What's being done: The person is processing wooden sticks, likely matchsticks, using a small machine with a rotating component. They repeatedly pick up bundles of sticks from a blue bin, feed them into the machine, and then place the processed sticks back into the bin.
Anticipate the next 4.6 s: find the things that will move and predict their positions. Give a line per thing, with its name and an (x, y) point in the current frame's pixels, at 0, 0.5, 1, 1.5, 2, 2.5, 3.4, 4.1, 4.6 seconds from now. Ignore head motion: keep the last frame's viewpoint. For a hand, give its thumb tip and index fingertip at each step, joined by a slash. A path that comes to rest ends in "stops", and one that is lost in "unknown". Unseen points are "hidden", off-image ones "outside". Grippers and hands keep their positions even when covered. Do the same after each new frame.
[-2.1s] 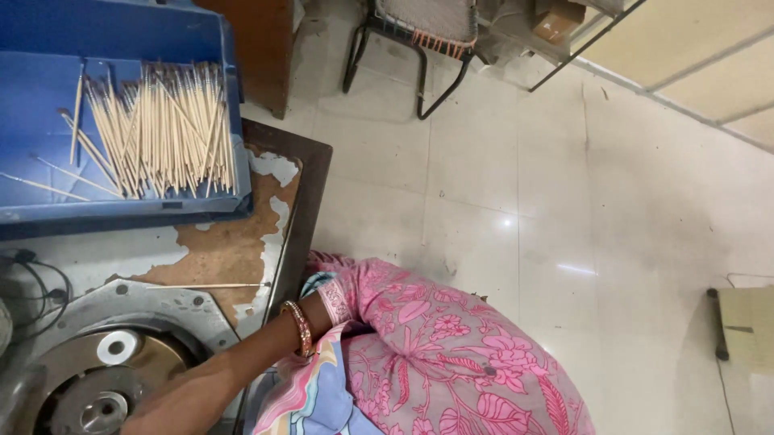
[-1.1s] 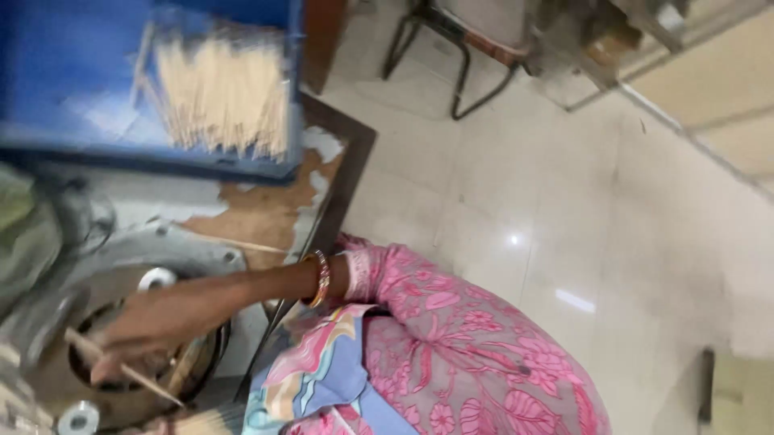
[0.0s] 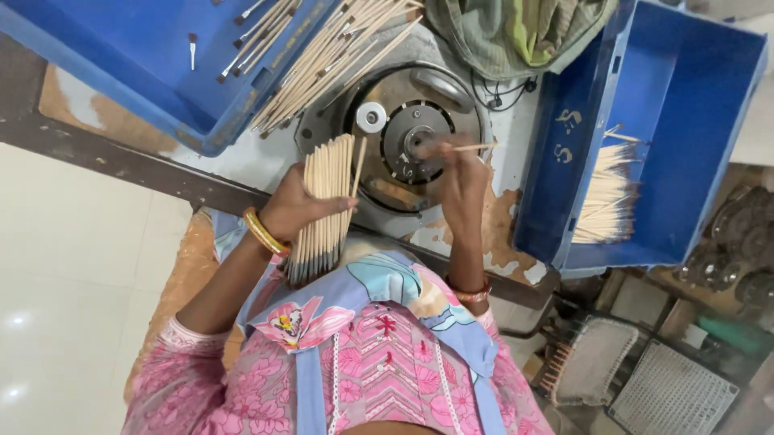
large bundle of wooden paintbrushes: (322, 208) (307, 219) (354, 208) (314, 221) (334, 202) (327, 209) (327, 210) (320, 209) (334, 197)
small bunch of wooden paintbrushes: (460, 147) (426, 154) (394, 205) (425, 166) (488, 205) (440, 161) (440, 156) (427, 152) (433, 139)
left hand: (350, 200)/(348, 182) (334, 185)/(339, 177) (368, 218)/(374, 175) (330, 200)/(328, 182) (358, 199)/(357, 174) (348, 201)/(348, 185) (349, 206)/(346, 180) (337, 205)/(338, 189) (361, 186)/(362, 171)
right hand: (442, 150)/(434, 150) (428, 169)/(429, 165) (412, 209)/(412, 188) (424, 169)/(425, 162) (453, 201)/(448, 190) (432, 164)/(433, 152) (416, 174)/(411, 162) (430, 164)/(430, 142) (452, 171)/(453, 155)

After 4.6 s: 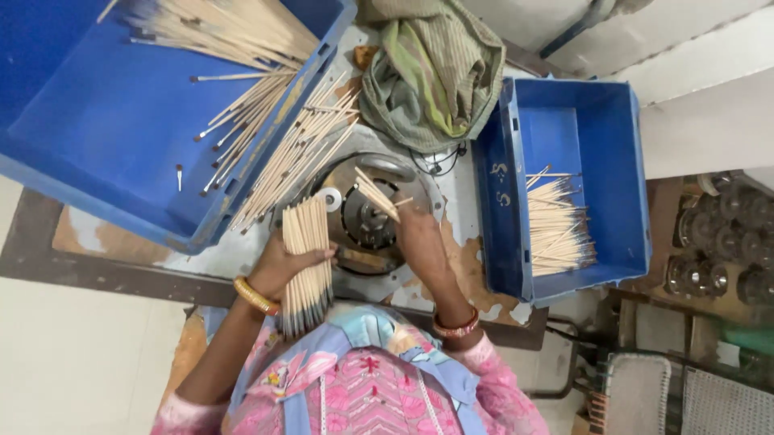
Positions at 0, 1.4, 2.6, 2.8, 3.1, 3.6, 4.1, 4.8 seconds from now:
large bundle of wooden paintbrushes: (306, 263) (311, 270) (295, 285) (300, 282) (306, 266) (300, 284) (301, 279) (306, 271)
small bunch of wooden paintbrushes: (385, 203) (378, 247) (378, 217) (389, 226) (434, 215) (385, 229) (374, 219) (390, 213)
left hand: (329, 250)/(329, 238) (343, 276)/(343, 246) (307, 265)/(307, 255) (320, 268)/(317, 249) (331, 266)/(331, 244) (318, 269)/(317, 253) (319, 263)/(317, 248) (329, 258)/(324, 249)
right hand: (406, 226)/(403, 214) (382, 258)/(383, 247) (389, 227)/(387, 210) (379, 236)/(374, 224) (405, 236)/(406, 227) (382, 236)/(378, 225) (393, 229)/(389, 208) (403, 230)/(404, 218)

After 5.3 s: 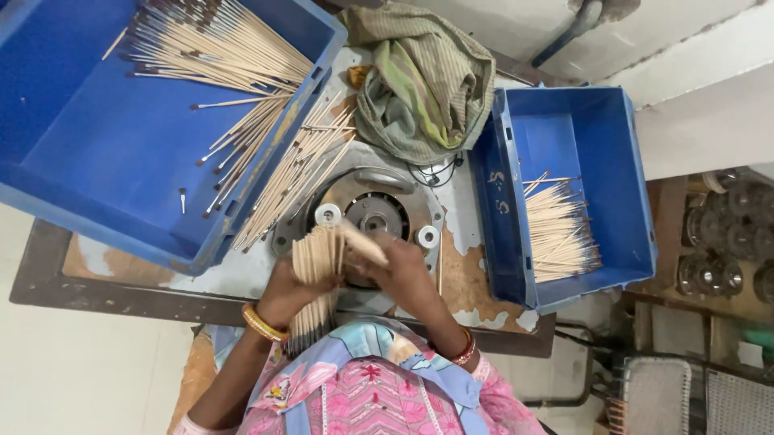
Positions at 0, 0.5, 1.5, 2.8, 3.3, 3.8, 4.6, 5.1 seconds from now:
large bundle of wooden paintbrushes: (314, 280) (297, 287) (301, 296) (310, 288) (320, 276) (301, 289) (295, 295) (311, 270)
small bunch of wooden paintbrushes: (369, 248) (373, 223) (380, 230) (376, 224) (342, 267) (372, 230) (368, 230) (397, 224)
left hand: (334, 282)/(331, 260) (316, 279)/(313, 264) (321, 284)/(320, 269) (328, 275)/(327, 263) (339, 282)/(340, 257) (316, 273)/(318, 263) (312, 280)/(312, 269) (335, 265)/(330, 256)
right hand: (366, 259)/(362, 242) (395, 237)/(389, 218) (382, 241)/(378, 222) (395, 236)/(390, 218) (362, 271)/(360, 254) (387, 238)/(381, 219) (384, 239)/(378, 221) (405, 241)/(400, 223)

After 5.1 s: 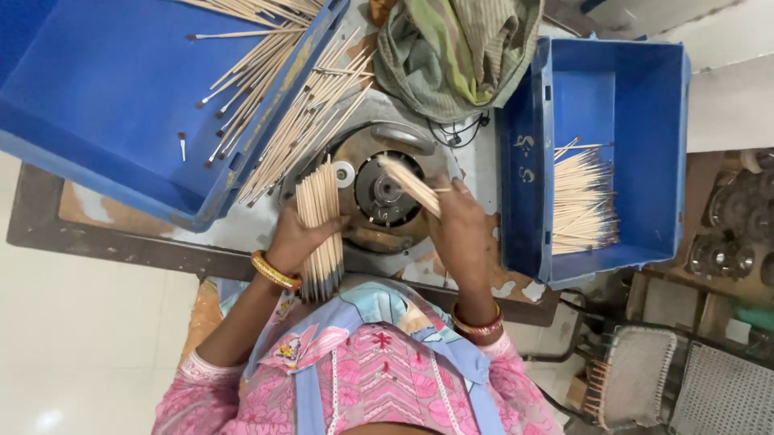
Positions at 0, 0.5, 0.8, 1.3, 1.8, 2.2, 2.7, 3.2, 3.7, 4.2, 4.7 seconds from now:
large bundle of wooden paintbrushes: (319, 231) (313, 243) (325, 241) (307, 251) (320, 243) (304, 251) (316, 251) (302, 244) (312, 254) (324, 247) (301, 245)
small bunch of wooden paintbrushes: (415, 188) (387, 207) (402, 211) (391, 195) (356, 235) (388, 197) (398, 223) (389, 186) (390, 190) (367, 223) (385, 181)
left hand: (346, 227)/(340, 217) (335, 242)/(330, 220) (350, 252)/(346, 224) (321, 227)/(322, 220) (339, 254)/(340, 217) (317, 232)/(316, 223) (347, 256)/(350, 222) (316, 240)/(318, 226) (329, 233)/(329, 221) (341, 256)/(341, 212) (310, 231)/(316, 224)
right hand: (421, 207)/(418, 187) (381, 218)/(379, 200) (383, 236)/(393, 224) (412, 206)/(409, 178) (370, 246)/(371, 225) (400, 206)/(397, 184) (397, 235)/(392, 219) (393, 198)/(393, 180) (412, 201)/(410, 179) (367, 228)/(372, 207) (402, 195)/(403, 174)

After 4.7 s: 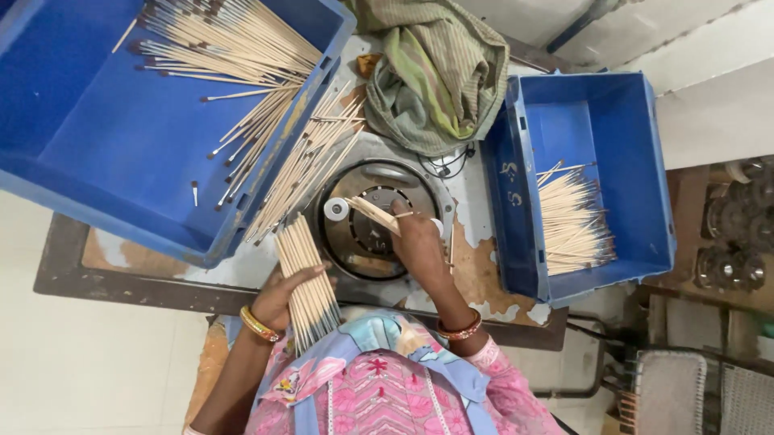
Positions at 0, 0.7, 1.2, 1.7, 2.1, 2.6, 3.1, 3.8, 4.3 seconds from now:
large bundle of wooden paintbrushes: (307, 282) (311, 290) (324, 281) (310, 286) (320, 285) (314, 281) (318, 277) (320, 279) (315, 285)
small bunch of wooden paintbrushes: (382, 217) (387, 231) (360, 270) (384, 223) (376, 261) (385, 221) (396, 221) (415, 242) (390, 226)
left hand: (315, 267)/(320, 261) (327, 272)/(328, 260) (342, 293)/(346, 261) (319, 269)/(321, 258) (347, 287)/(348, 258) (329, 279)/(331, 267) (334, 263)/(339, 255) (347, 286)/(345, 267) (335, 281)/(336, 269)
right hand: (399, 229)/(399, 209) (403, 238)/(402, 218) (364, 271)/(366, 251) (394, 231)/(395, 217) (377, 277)/(374, 255) (397, 234)/(396, 212) (405, 231)/(407, 210) (391, 256)/(399, 244) (386, 242)/(387, 222)

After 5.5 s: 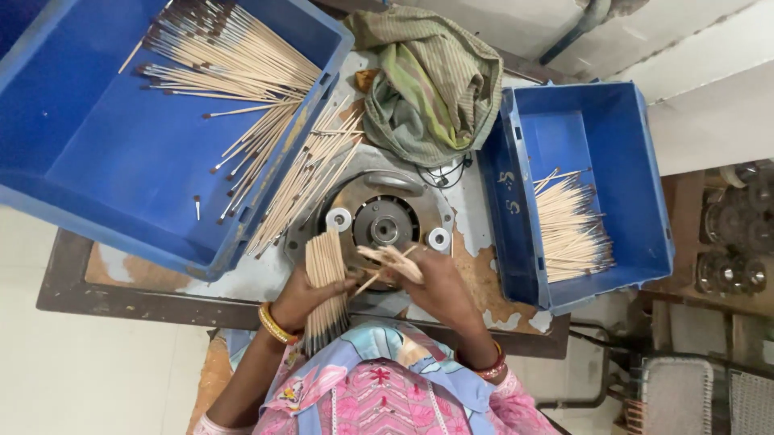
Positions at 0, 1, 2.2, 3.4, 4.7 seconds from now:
large bundle of wooden paintbrushes: (325, 288) (318, 276) (316, 294) (312, 290) (253, 47)
small bunch of wooden paintbrushes: (399, 263) (435, 228) (388, 238) (412, 277) (577, 247)
left hand: (345, 293)/(349, 266) (339, 270)/(338, 261) (336, 293)/(334, 278) (331, 291)/(326, 267) (281, 54)/(296, 45)
right hand: (390, 279)/(389, 259) (410, 247)/(410, 230) (400, 246)/(402, 220) (397, 304)/(398, 298) (569, 257)/(575, 258)

